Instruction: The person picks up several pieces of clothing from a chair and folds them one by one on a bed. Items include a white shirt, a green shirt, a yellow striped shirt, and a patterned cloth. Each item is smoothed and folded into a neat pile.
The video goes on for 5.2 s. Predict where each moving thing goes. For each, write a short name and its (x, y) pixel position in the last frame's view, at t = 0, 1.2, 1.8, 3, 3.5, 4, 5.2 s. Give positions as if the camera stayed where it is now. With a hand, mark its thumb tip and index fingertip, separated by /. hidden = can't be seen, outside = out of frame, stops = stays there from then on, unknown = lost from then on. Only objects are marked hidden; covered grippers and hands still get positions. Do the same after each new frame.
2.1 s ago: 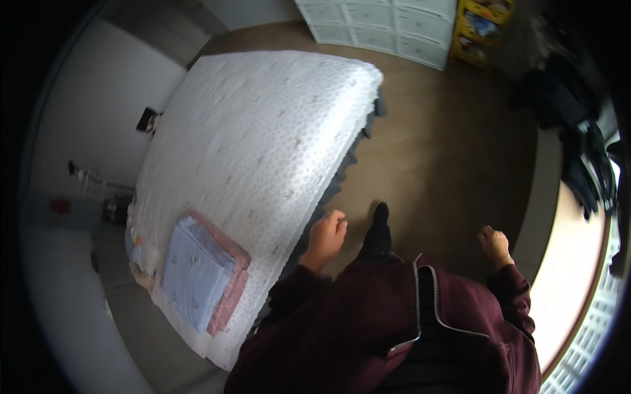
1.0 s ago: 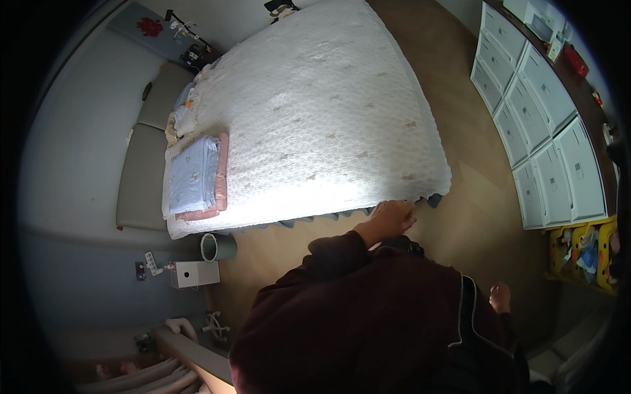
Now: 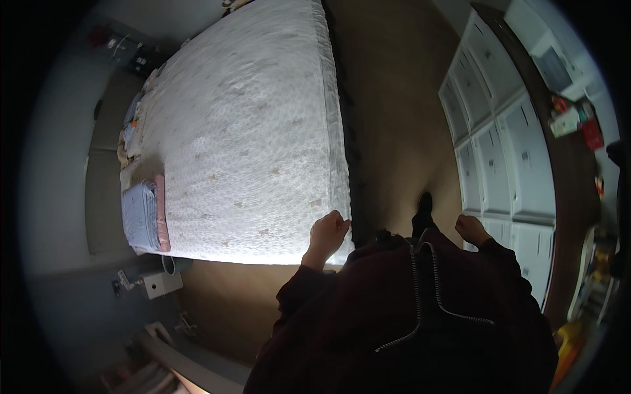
left hand: (349, 223)/(339, 227) (352, 21)/(345, 24) outside outside outside outside outside
right hand: (457, 227)/(461, 226) (431, 55)/(434, 60) outside outside outside outside outside

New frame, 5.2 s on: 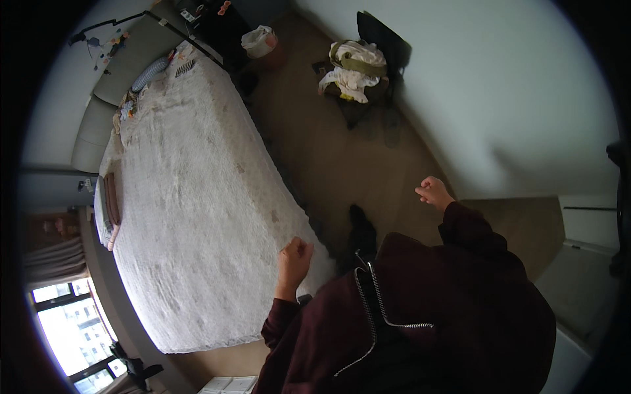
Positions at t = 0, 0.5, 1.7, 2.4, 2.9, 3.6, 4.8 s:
white shirt: hidden hidden hidden hidden (360, 73) (360, 73) (377, 72)
olive green shirt: (360, 65) (360, 65) (358, 54) outside (140, 153) (191, 178) (191, 178)
cream patterned pants: (350, 79) (350, 79) (360, 74) (303, 33) (155, 207) (192, 215) (192, 215)
white printed garment with pink cuffs: hidden hidden (358, 89) (312, 20) (130, 210) hidden hidden
white lint roller: hidden hidden hidden hidden (357, 63) (357, 63) (377, 59)
left hand: (311, 245)/(304, 249) (279, 183)/(273, 190) (275, 133)/(271, 136) (250, 157)/(246, 161) (226, 195)/(225, 200) (262, 162)/(259, 167) (362, 90)/(354, 76)
right hand: (418, 188)/(423, 186) (372, 98)/(382, 82) (368, 60)/(367, 50) (314, 6)/outside (145, 149)/(149, 133) (346, 87)/(349, 88) (382, 77)/(376, 76)

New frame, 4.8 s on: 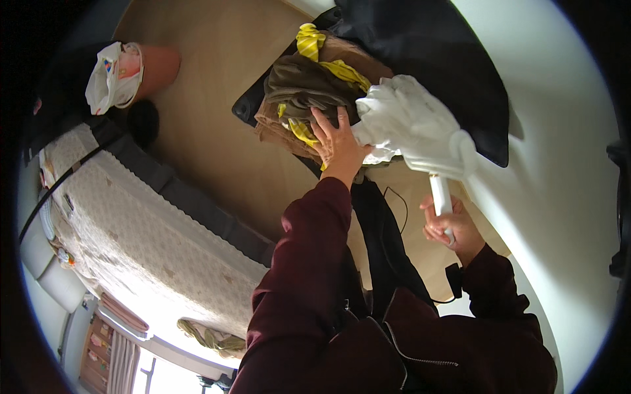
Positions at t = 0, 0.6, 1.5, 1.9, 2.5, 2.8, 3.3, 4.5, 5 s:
white shirt: (404, 123) (312, 164) (211, 343) (247, 393) outside outside outside (215, 378) (227, 379)
dark brown shirt: (306, 87) (237, 116) (124, 337) (186, 381) outside outside hidden (191, 349) (191, 349)
yellow striped shirt: (306, 133) (312, 80) (208, 266) (185, 344) outside outside (221, 393) (210, 338) (210, 338)
white lint roller: (437, 172) (434, 222) (350, 114) (333, 114) (333, 114) hidden hidden hidden hidden
left hand: (366, 148)/(339, 108) (213, 187)/(216, 166) outside outside outside outside outside (251, 359)/(253, 348) (243, 356)/(242, 354)
right hand: (439, 223)/(425, 208) (451, 257)/(447, 243) (403, 131)/(399, 116) (329, 309)/(290, 263) outside outside outside outside outside

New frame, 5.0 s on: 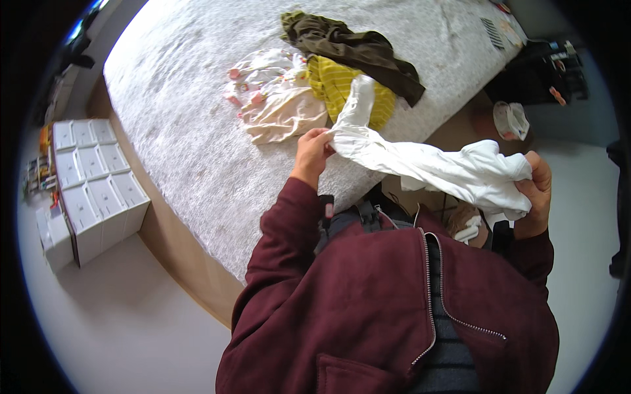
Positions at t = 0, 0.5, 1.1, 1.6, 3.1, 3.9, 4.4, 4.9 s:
white shirt: (429, 167) (304, 169) (309, 182) (306, 185) (285, 207) (293, 227) (244, 234) (268, 184)
dark brown shirt: (357, 51) (357, 51) (357, 51) (357, 51) (357, 51) (357, 51) (357, 51) (337, 38)
left hand: (328, 136)/(328, 132) (228, 226)/(224, 224) (281, 209)/(274, 201) (281, 218)/(277, 211) (281, 252)/(280, 250) (282, 278)/(279, 278) (184, 288)/(192, 255) (227, 227)/(236, 210)
right hand: (515, 179)/(513, 174) (411, 147)/(406, 146) (403, 159)/(403, 161) (396, 154)/(396, 155) (338, 183)/(334, 174) (310, 235)/(314, 230) (286, 160)/(286, 155) (355, 58)/(353, 48)

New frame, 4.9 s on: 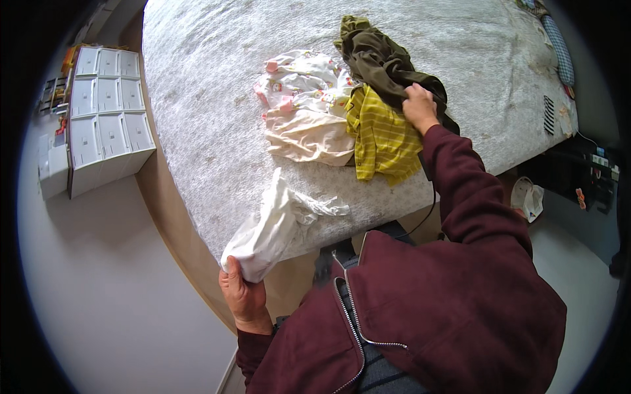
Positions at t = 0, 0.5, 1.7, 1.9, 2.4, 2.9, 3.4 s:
white shirt: (271, 227) (247, 203) (270, 207) (268, 210) (273, 204) stops
dark brown shirt: (394, 71) (492, 89) (469, 79) stops
cream patterned pants: (311, 136) (311, 136) (378, 74) (381, 73) (432, 104) (456, 115) (490, 107)
left hand: (223, 260)/(235, 244) (155, 253)/(181, 206) (203, 235)/(219, 215) (199, 243)/(214, 224) (206, 231)/(224, 211) (205, 238)/(221, 220) (208, 232)/(223, 219)
right hand: (404, 97)/(407, 85) (531, 79)/(526, 74) (394, 101)/(396, 84) (374, 112)/(384, 96) (468, 132)/(466, 129) (499, 130)/(498, 127) (550, 104)/(544, 100)

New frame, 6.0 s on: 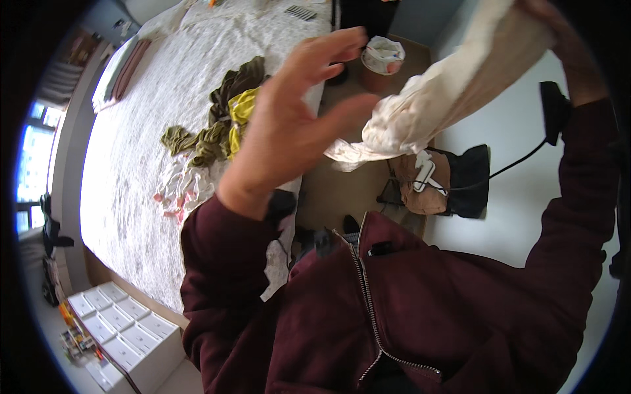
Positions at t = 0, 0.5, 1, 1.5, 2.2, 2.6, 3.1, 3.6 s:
cream patterned pants: (449, 89) (423, 124) (363, 137) (327, 128) (353, 130) (354, 133) (352, 143) (355, 140)
left hand: (359, 107)/(350, 44) (309, 87)/(320, 69) (286, 121)/(281, 126) (225, 101)/(237, 93) (258, 103)/(253, 96) (263, 110)/(267, 101) (250, 144)/(257, 132) (245, 108)/(244, 103)
right hand: (517, 14)/(496, 2) (484, 73)/(486, 72) (452, 73)/(455, 72) (430, 107)/(429, 103) (444, 106)/(441, 100) (442, 108)/(441, 100) (438, 111)/(456, 110) (433, 101)/(434, 93)

